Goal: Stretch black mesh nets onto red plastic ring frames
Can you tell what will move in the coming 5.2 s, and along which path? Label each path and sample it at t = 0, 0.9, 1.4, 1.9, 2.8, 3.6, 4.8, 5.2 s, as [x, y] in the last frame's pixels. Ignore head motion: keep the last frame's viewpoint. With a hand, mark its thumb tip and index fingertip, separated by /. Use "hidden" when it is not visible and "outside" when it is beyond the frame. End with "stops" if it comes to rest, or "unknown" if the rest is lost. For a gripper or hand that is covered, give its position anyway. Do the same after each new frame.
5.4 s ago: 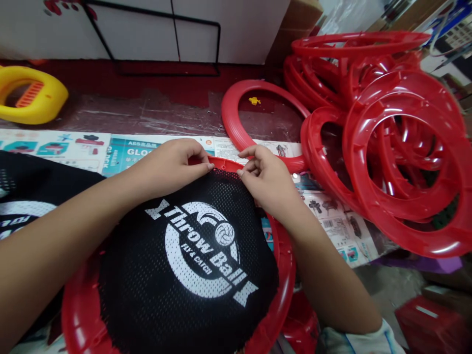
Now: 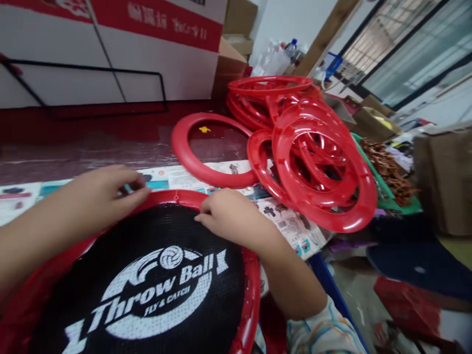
red plastic ring frame with pegs: [136, 300] [139, 309] [139, 309] [140, 308] [136, 303] [136, 301] stops
right hand: [197, 213]/[205, 217] [196, 194]/[197, 201] [199, 193]/[200, 200] [199, 191]/[202, 200] [206, 201]/[220, 209] [217, 199]/[219, 205] [230, 206]/[233, 211] [231, 206]/[237, 210]

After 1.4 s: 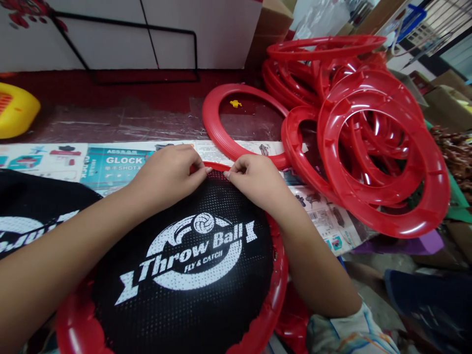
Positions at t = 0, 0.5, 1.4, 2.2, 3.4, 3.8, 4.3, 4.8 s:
red plastic ring frame with pegs: [173, 275] [174, 275] [171, 270] [171, 268] [168, 265] [170, 266] [178, 273] [211, 257]
black Throw Ball mesh net: [184, 265] [184, 264] [183, 261] [183, 260] [181, 258] [182, 259] [188, 265] [210, 243]
left hand: [208, 167]/[197, 175] [209, 169]/[198, 176] [209, 169]/[200, 176] [209, 170]/[199, 176] [209, 170]/[199, 177] [209, 170]/[200, 177] [204, 162]/[201, 164] unknown
right hand: [231, 173]/[232, 181] [231, 172]/[234, 181] [238, 184]/[252, 193] [249, 183]/[250, 189] [263, 192]/[266, 197] [263, 192]/[270, 197] [253, 188]/[253, 194] [228, 176]/[228, 174]

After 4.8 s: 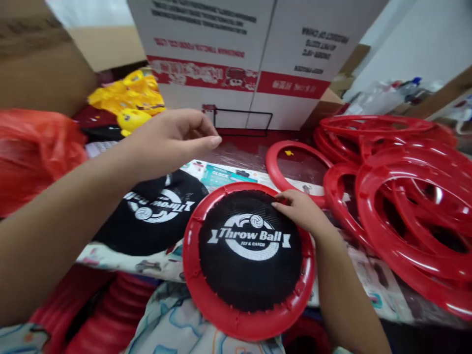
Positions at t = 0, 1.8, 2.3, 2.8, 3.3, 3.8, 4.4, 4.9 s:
red plastic ring frame with pegs: [249, 259] [208, 142] [210, 146] [216, 145] [211, 141] [198, 132] [194, 130] [198, 134]
black Throw Ball mesh net: [250, 248] [209, 141] [217, 141] [220, 139] [211, 132] [199, 130] [201, 121] [206, 124]
red ribbed plastic cover ring: [299, 172] hidden [298, 94] [270, 87] [229, 105] [209, 122] [191, 118] [195, 121]
left hand: [218, 139]/[214, 144] [156, 129]/[170, 131] [170, 135]/[169, 123] [182, 140]/[178, 127] [200, 148]/[178, 128] [211, 157]/[178, 119] [209, 159]/[175, 117] [215, 164]/[180, 123]

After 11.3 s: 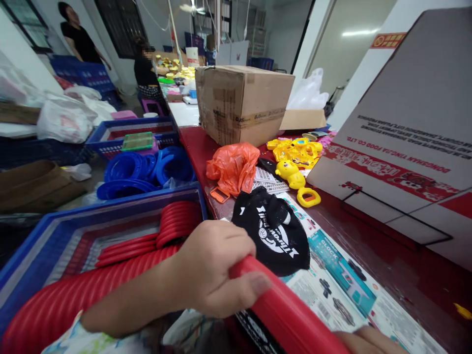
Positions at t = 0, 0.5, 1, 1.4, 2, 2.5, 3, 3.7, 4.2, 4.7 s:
red plastic ring frame with pegs: [277, 317] [238, 295] [209, 264] [203, 268] [180, 267] [202, 277] [206, 262] [213, 251] [190, 250] [207, 278]
black Throw Ball mesh net: [258, 332] [223, 298] hidden hidden hidden hidden hidden hidden hidden hidden
red ribbed plastic cover ring: [286, 310] [245, 287] [213, 259] [205, 262] [183, 255] [207, 267] [211, 259] [218, 246] [193, 243] [211, 270]
left hand: [269, 276]/[252, 273] [203, 221]/[203, 231] [222, 254]/[218, 251] [185, 231]/[186, 242] unknown

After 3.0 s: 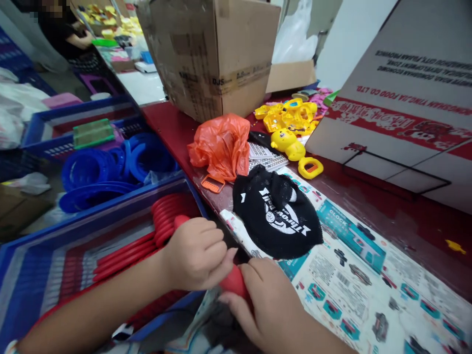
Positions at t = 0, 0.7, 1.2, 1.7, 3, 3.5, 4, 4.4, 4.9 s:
red plastic ring frame with pegs: [220, 273] [225, 256] [196, 258] [226, 295] [238, 280] [237, 276] [213, 252] [230, 253] [141, 233]
black Throw Ball mesh net: hidden hidden hidden hidden hidden hidden [213, 259] [221, 256] [136, 234]
red ribbed plastic cover ring: [224, 267] [230, 248] [198, 250] [229, 284] [241, 275] [239, 270] [216, 247] [233, 248] [143, 232]
left hand: [234, 245]/[215, 263] [225, 233]/[219, 231] unknown
right hand: [225, 287]/[238, 285] [236, 294]/[250, 272] [223, 304]/[236, 266] [225, 309]/[242, 304] [237, 292]/[246, 295] [251, 331]/[257, 280] [249, 272]/[254, 265] [257, 277]/[258, 255] [252, 275]/[247, 254]

